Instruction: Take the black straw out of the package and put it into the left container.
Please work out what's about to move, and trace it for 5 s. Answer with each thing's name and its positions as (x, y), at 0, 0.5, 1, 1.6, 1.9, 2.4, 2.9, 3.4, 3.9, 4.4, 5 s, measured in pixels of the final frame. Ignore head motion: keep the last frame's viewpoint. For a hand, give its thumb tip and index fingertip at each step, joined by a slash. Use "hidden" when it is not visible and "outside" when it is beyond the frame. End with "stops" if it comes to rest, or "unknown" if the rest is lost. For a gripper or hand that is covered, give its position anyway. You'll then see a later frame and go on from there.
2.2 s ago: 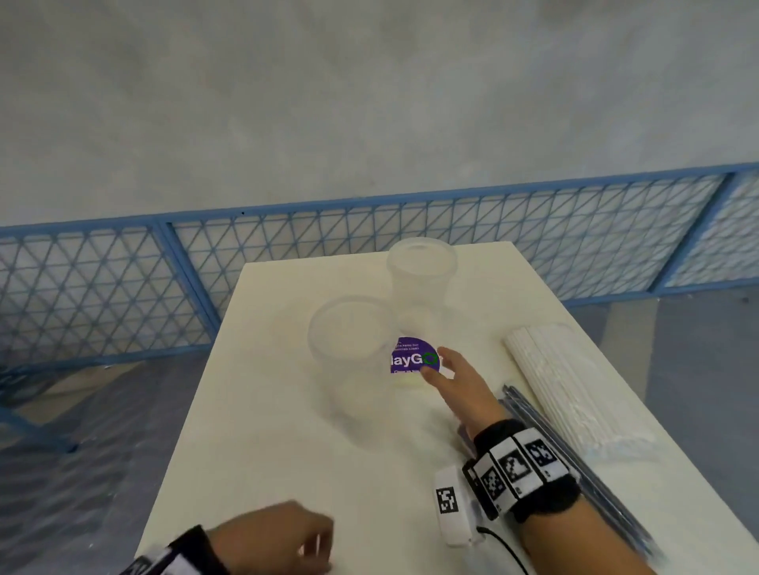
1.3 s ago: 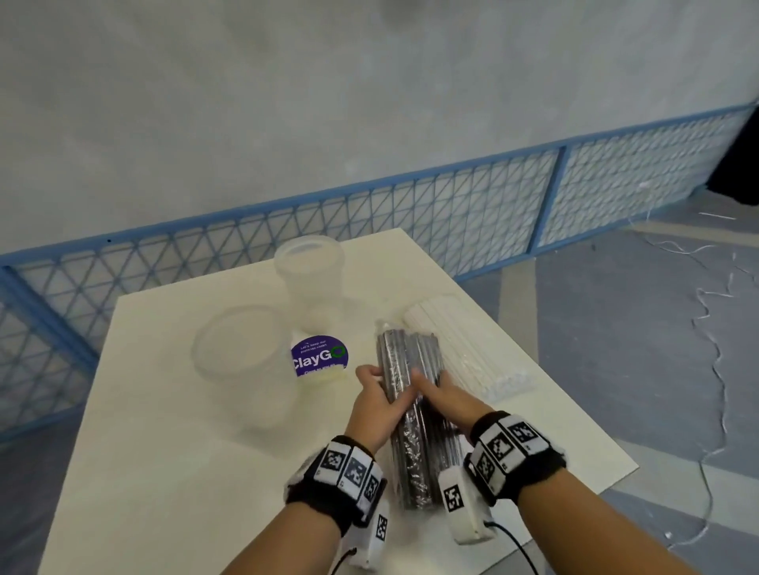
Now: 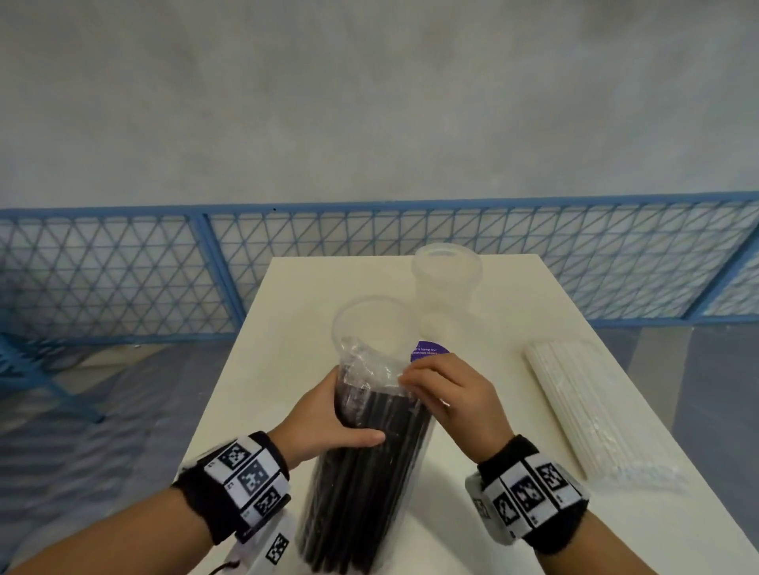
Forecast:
clear plastic straw package: (365, 465) (341, 461) (355, 435) (316, 401) (304, 398) (309, 385) (303, 387) (304, 374) (309, 367) (306, 365) (303, 360)
bunch of wrapped black straws: (364, 477) (340, 473) (353, 455) (316, 407) (302, 408) (313, 372) (322, 346) (329, 314) (355, 293) (391, 255) (401, 274)
left hand: (386, 437)/(371, 366) (350, 436)/(349, 372) (353, 435)/(345, 365) (340, 420)/(308, 362) (332, 419)/(300, 352) (323, 390)/(287, 337) (326, 388)/(290, 335) (323, 380)/(287, 326) (324, 371)/(291, 322) (316, 363)/(283, 318) (310, 353)/(271, 318)
right hand: (409, 382)/(400, 375) (395, 388)/(370, 374) (411, 314)/(409, 315) (336, 365)/(321, 344) (322, 376)/(316, 368) (338, 295)/(340, 295) (303, 317)/(331, 288) (322, 279)/(340, 255) (345, 255)/(358, 241) (385, 225)/(396, 220) (384, 251)/(402, 242)

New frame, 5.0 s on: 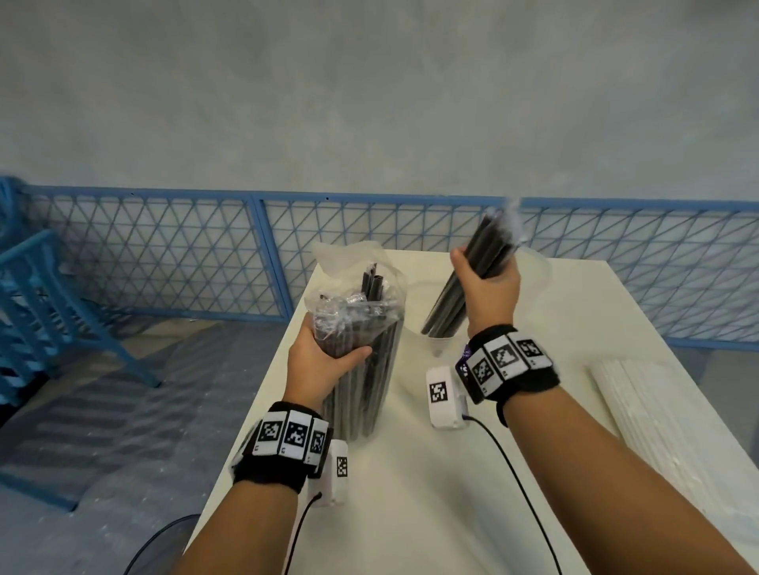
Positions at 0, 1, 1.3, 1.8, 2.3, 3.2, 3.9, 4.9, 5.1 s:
clear plastic straw package: (359, 356) (354, 376) (355, 385) (365, 370) (365, 377) (369, 367) stops
bunch of wrapped black straws: (470, 276) (452, 314) (452, 314) (389, 304) (391, 308) (463, 259) (478, 272) (443, 308) (443, 308)
left hand: (368, 349)/(330, 310) (374, 389)/(347, 327) (376, 383)/(344, 335) (374, 379)/(349, 341) (388, 370)/(354, 323) (380, 353)/(352, 321) (371, 349)/(339, 316) (377, 350)/(346, 317) (380, 360)/(347, 313)
right hand: (454, 251)/(474, 241) (354, 363)/(352, 315) (343, 335)/(355, 325) (388, 248)/(392, 255) (365, 304)/(380, 288) (446, 241)/(456, 234) (454, 255)/(470, 255) (389, 295)/(399, 277) (394, 308)/(393, 280)

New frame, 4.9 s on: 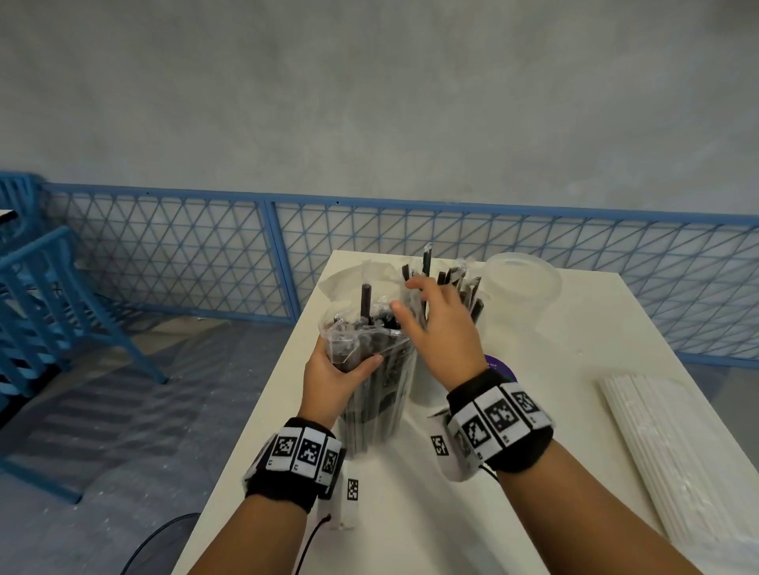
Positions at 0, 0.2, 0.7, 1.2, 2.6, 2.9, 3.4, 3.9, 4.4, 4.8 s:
clear plastic straw package: (371, 373) (368, 374) (367, 383) (367, 385) (370, 374) (363, 375) (356, 367) (363, 372) stops
bunch of wrapped black straws: (451, 308) (451, 308) (451, 308) (451, 308) (453, 277) (479, 272) (524, 249) (450, 300) (445, 310) (438, 314)
left hand: (380, 357)/(351, 323) (384, 368)/(352, 318) (376, 369)/(356, 331) (375, 368)/(355, 332) (389, 371)/(371, 339) (381, 366)/(361, 338) (360, 355)/(342, 333) (369, 363)/(352, 335) stops
right hand: (395, 303)/(405, 284) (399, 316)/(399, 287) (372, 351)/(392, 314) (359, 350)/(378, 324) (423, 269)/(444, 260) (459, 258)/(471, 256) (502, 227)/(516, 230) (433, 281)/(458, 261) (439, 285)/(467, 252) (420, 289)/(418, 274)

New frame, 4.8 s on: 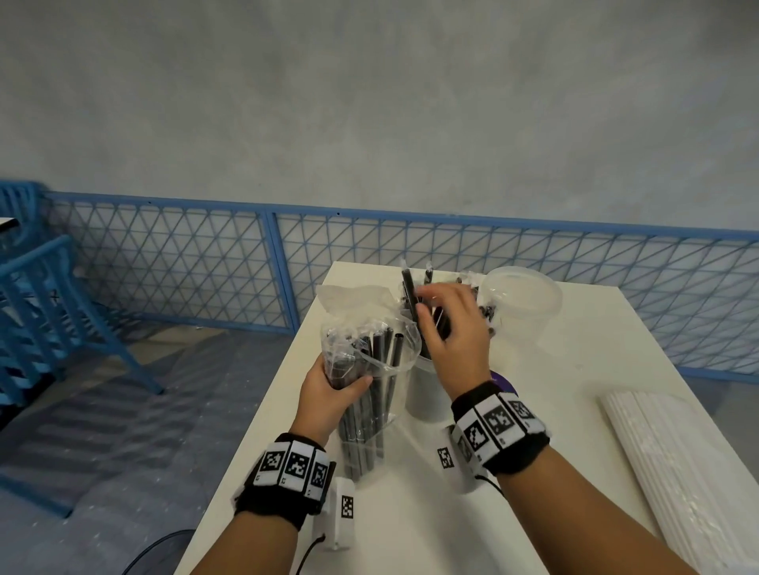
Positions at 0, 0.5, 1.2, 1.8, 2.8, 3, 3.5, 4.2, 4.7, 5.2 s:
clear plastic straw package: (364, 385) (362, 402) (368, 410) (358, 405) (355, 396) (348, 392) (360, 393) (365, 395) (362, 398) (358, 407)
bunch of wrapped black straws: (440, 330) (448, 333) (388, 392) (407, 361) (439, 321) (482, 295) (446, 319) (446, 324) (436, 328) (446, 331)
left hand: (370, 379)/(354, 349) (374, 386)/(365, 360) (380, 391)/(367, 353) (374, 391)/(364, 369) (372, 381)/(359, 361) (358, 375)/(343, 359) (364, 377)/(353, 364) (367, 379)/(357, 366) (367, 378)/(357, 365) (371, 384)/(363, 367)
right hand: (422, 304)/(420, 289) (361, 374)/(385, 322) (367, 377)/(379, 353) (398, 329)/(404, 312) (436, 293)/(440, 291) (489, 261)/(492, 263) (425, 299)/(437, 290) (432, 301)/(457, 271) (431, 312)/(439, 288) (388, 371)/(383, 353)

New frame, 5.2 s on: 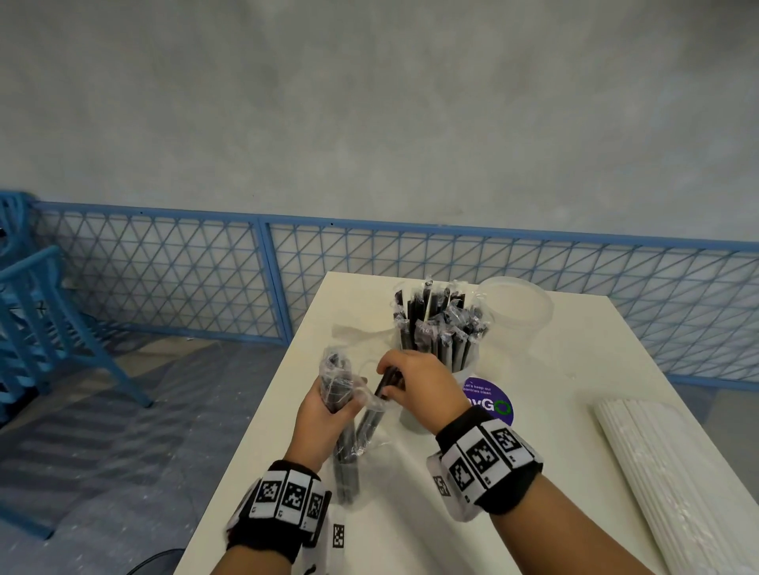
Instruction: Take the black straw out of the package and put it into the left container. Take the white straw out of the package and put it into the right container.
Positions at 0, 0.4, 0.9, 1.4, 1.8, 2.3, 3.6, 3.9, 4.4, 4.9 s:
clear plastic straw package: (352, 418) (366, 421) (367, 429) (372, 430) (368, 417) (359, 406) (351, 389) (343, 378) (360, 413) (379, 438)
bunch of wrapped black straws: (439, 344) (439, 344) (439, 344) (382, 417) (404, 379) (445, 329) (431, 335) (431, 337) (438, 347) (438, 347)
left hand: (365, 396)/(357, 378) (388, 428)/(378, 377) (386, 421)/(376, 378) (402, 437)/(366, 346) (397, 437)/(385, 377) (381, 415)/(376, 386) (366, 399)/(352, 373) (360, 391)/(343, 364) (329, 381)/(334, 378) (347, 415)/(323, 421)
right hand: (383, 382)/(378, 363) (371, 361)/(382, 360) (377, 405)/(370, 368) (361, 411)/(371, 381) (402, 333)/(409, 324) (451, 292)/(453, 289) (416, 312)/(436, 266) (410, 328)/(439, 277) (444, 415)/(438, 408) (436, 422)/(440, 428)

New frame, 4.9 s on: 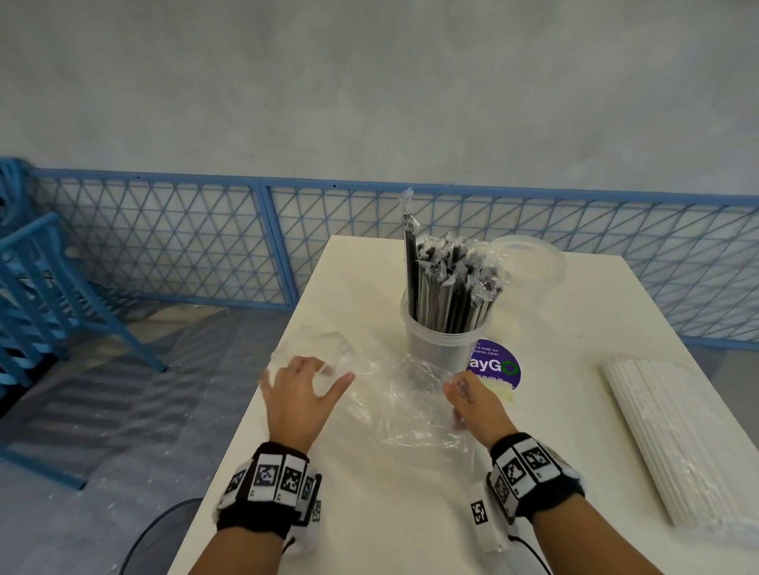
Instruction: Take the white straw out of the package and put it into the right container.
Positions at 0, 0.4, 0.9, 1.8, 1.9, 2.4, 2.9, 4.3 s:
clear plastic straw package: (385, 397) (394, 417) (379, 442) (384, 450) (386, 448) (390, 453) (406, 445) (406, 445)
bunch of wrapped black straws: (447, 308) (447, 308) (447, 308) (447, 308) (447, 308) (447, 308) (447, 308) (451, 270)
left hand: (352, 375)/(329, 381) (303, 373)/(304, 400) (335, 380)/(328, 394) (376, 487)/(362, 406) (369, 489)/(352, 405) (349, 495)/(337, 397) (407, 237)/(384, 199) (467, 266)/(438, 198)
right hand: (443, 382)/(447, 387) (459, 389)/(476, 371) (399, 468)/(400, 408) (405, 483)/(417, 420) (413, 488)/(430, 419) (429, 494)/(457, 416) (451, 308)/(497, 258) (465, 247)/(489, 208)

